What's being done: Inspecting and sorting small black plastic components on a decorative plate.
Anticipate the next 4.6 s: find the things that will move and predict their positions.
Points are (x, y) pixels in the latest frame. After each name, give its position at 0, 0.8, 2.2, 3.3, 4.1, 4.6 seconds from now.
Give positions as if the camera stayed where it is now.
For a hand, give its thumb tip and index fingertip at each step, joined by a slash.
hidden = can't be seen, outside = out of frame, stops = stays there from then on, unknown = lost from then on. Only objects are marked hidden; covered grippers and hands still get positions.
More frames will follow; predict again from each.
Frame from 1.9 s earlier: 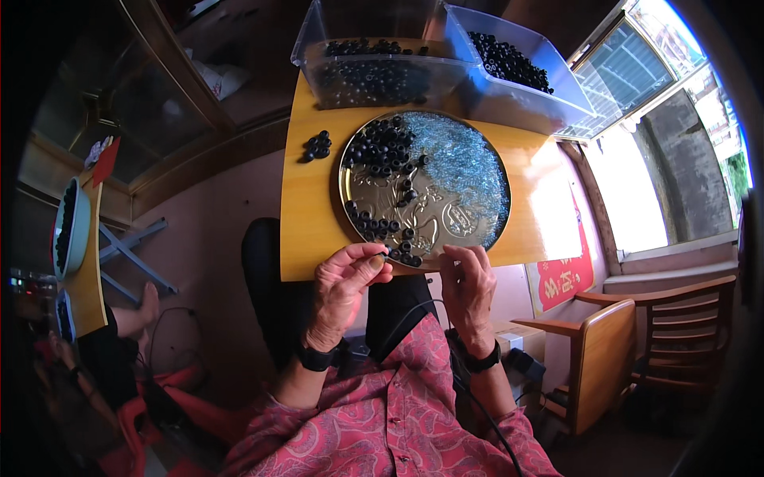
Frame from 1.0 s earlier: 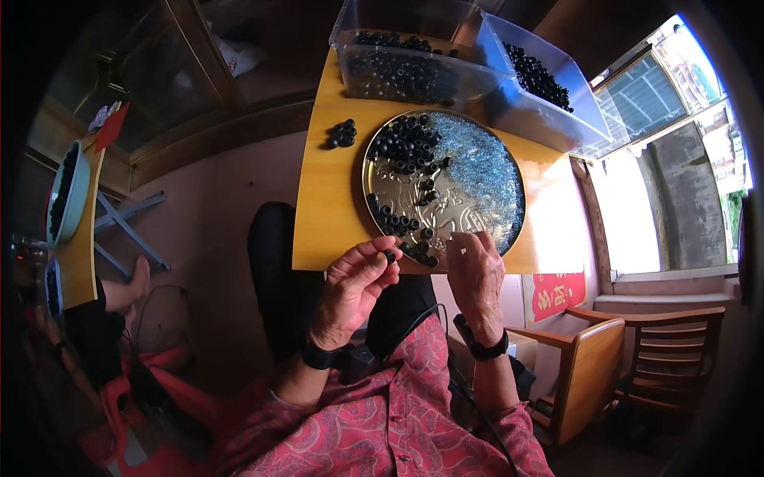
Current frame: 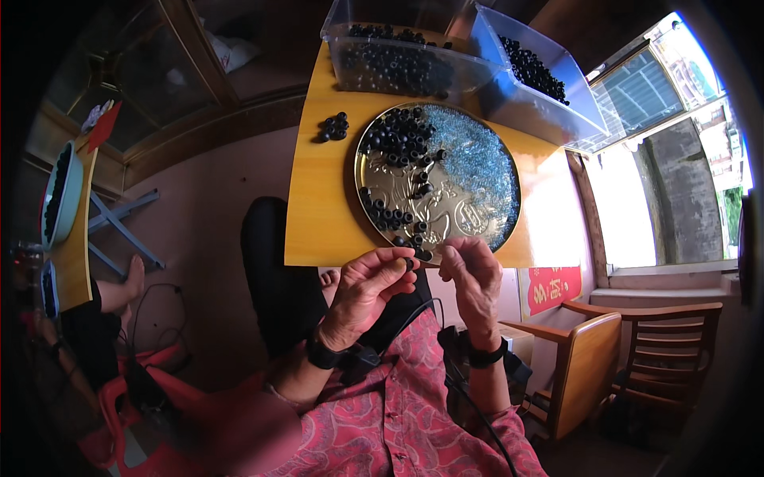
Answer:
left hand: (398, 262)/(408, 250) (403, 268)/(412, 255) (402, 270)/(412, 261) (402, 268)/(410, 249) (407, 274)/(416, 259) (410, 274)/(419, 258)
right hand: (450, 249)/(447, 246) (424, 275)/(426, 266) (460, 240)/(463, 232) (429, 260)/(426, 241) (433, 270)/(427, 255) (428, 273)/(427, 255)

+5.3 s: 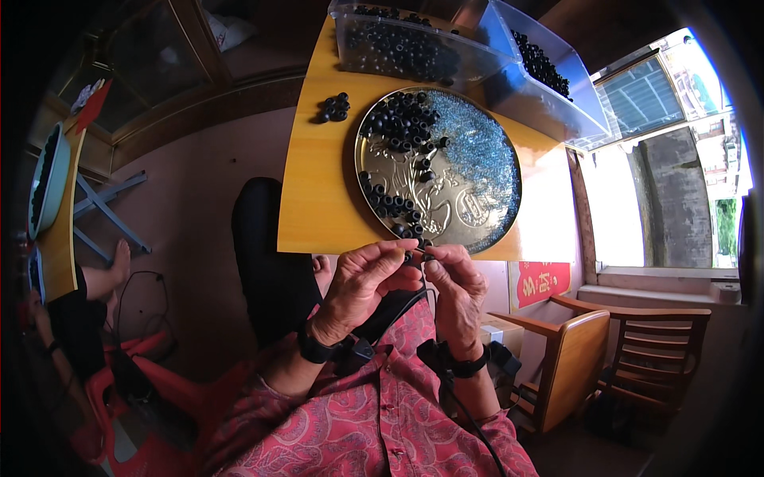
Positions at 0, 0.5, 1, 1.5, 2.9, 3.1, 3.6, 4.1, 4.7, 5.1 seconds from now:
small black plastic cap: (413, 258) (414, 262) (412, 263) (412, 263) hidden hidden (403, 275) (392, 257) (407, 12) hidden
left hand: (396, 253)/(411, 241) (398, 259)/(412, 244) (399, 259)/(411, 246) (399, 258)/(411, 247) (415, 275)/(418, 265) (416, 278)/(421, 269) (396, 267)/(410, 266) (376, 246)/(398, 244) outside/(403, 7) (424, 110)/(422, 102)
right hand: (430, 264)/(431, 252) (422, 273)/(427, 259) (418, 271)/(423, 258) (417, 272)/(421, 257) (422, 285)/(423, 276) (421, 286)/(423, 275) (425, 278)/(428, 269) (414, 279)/(413, 270) unknown

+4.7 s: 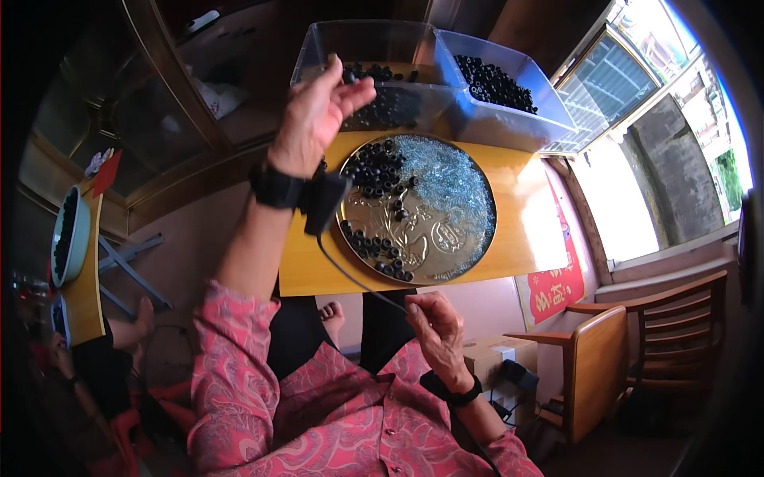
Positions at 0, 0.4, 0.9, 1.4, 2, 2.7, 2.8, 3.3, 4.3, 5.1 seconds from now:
left hand: (338, 60)/(345, 74) (385, 158)/(385, 151) (394, 217)/(403, 210) (388, 237)/(389, 228) (418, 272)/(423, 254) (419, 269)/(419, 265) (423, 267)/(422, 264) (424, 260)/(426, 258) (421, 259)/(430, 255) (431, 270)/(429, 267)

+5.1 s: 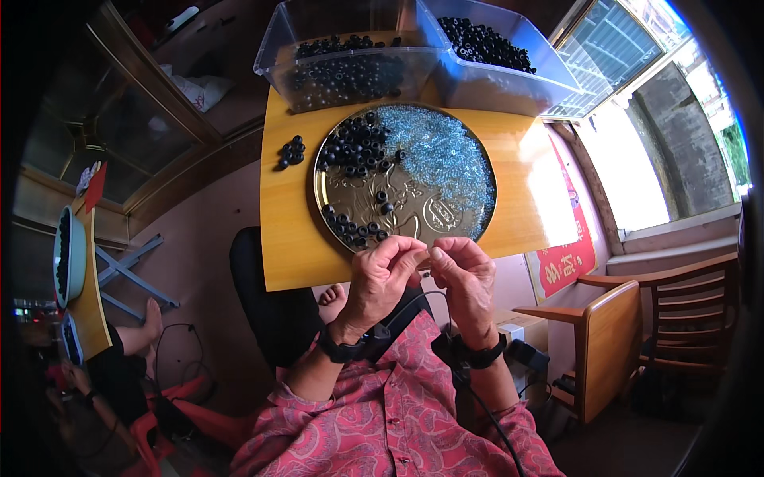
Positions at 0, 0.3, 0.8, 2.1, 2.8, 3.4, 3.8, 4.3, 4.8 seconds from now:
small black plastic cap: hidden hidden hidden hidden hidden hidden (371, 201) (389, 233) (390, 258)
left hand: (423, 253)/(421, 250) (412, 237)/(417, 257) (414, 242)/(420, 264) (430, 224)/(432, 216) (341, 182)/(353, 174) (346, 175)/(358, 164) (372, 207)/(374, 196) (388, 246)/(392, 223) (377, 257)/(388, 242)
right hand: (437, 253)/(440, 245) (429, 256)/(439, 246) (444, 247)/(436, 251) (452, 250)/(452, 246) (443, 254)/(444, 249) (441, 254)/(443, 249) (441, 254)/(443, 249) (439, 257)/(443, 251) (417, 273)/(417, 264)

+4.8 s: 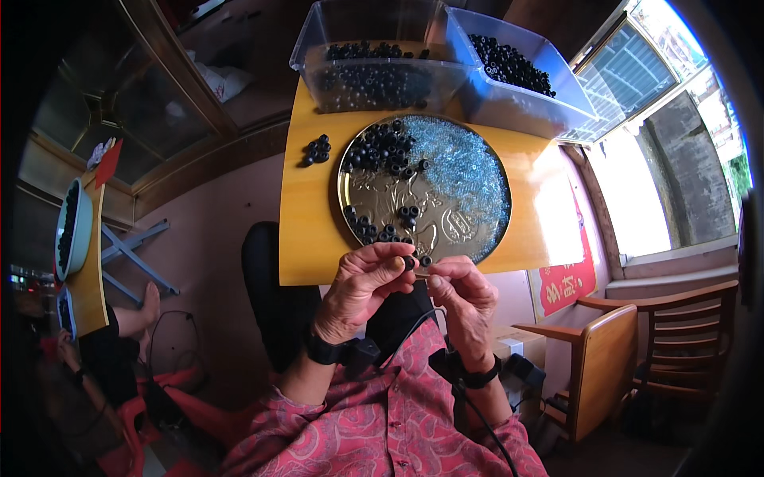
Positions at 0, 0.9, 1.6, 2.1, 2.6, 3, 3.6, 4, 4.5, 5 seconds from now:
small black plastic cap: (408, 262) (407, 281) (391, 277) (380, 278) (383, 278) (382, 277) (382, 277) (383, 278) (389, 268) (399, 272)
left hand: (396, 260)/(407, 247) (402, 278)/(410, 272) (380, 269)/(393, 264) (369, 272)/(382, 262) (373, 274)/(385, 266) (372, 274)/(384, 266) (372, 274)/(384, 266) (373, 274)/(387, 266) (377, 271)/(388, 254) (386, 278)/(398, 260)
right hand: (433, 279)/(434, 270) (415, 289)/(421, 282) (404, 273)/(403, 275) (397, 247)/(398, 242) (374, 185)/(354, 159) (407, 174)/(396, 170) (383, 205)/(396, 205) (384, 201)/(395, 200) (401, 263)/(398, 251) (410, 274)/(407, 257)

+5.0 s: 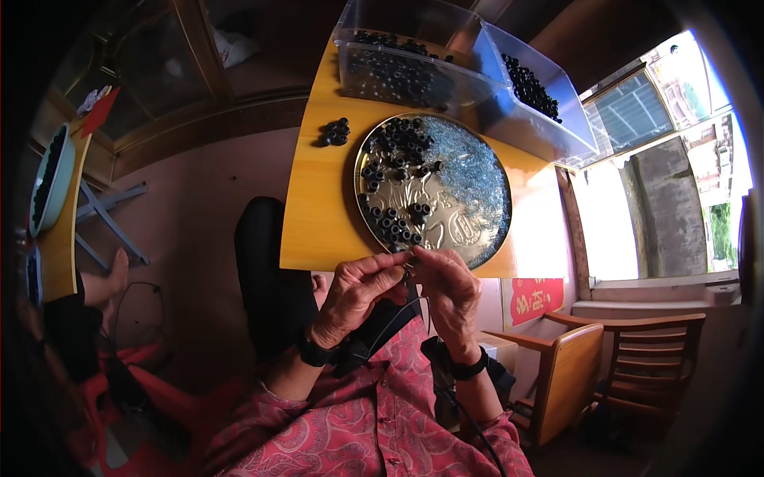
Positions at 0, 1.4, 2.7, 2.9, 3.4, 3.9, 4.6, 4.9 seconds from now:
small black plastic cap: (408, 267) (411, 275) (414, 283) (415, 282) (420, 284) (421, 285) (427, 290) (425, 291)
left hand: (396, 271)/(407, 255) (397, 270)/(411, 260) (404, 286)/(409, 271) (407, 284)/(411, 271) (407, 281)/(415, 271) (407, 278)/(421, 271) (415, 283)/(426, 275) (414, 284)/(426, 276)
right hand: (419, 270)/(419, 253) (420, 280)/(423, 270) (425, 291)/(430, 277) (425, 292)/(428, 278) (422, 297)/(425, 282) (434, 296)/(437, 286) stops

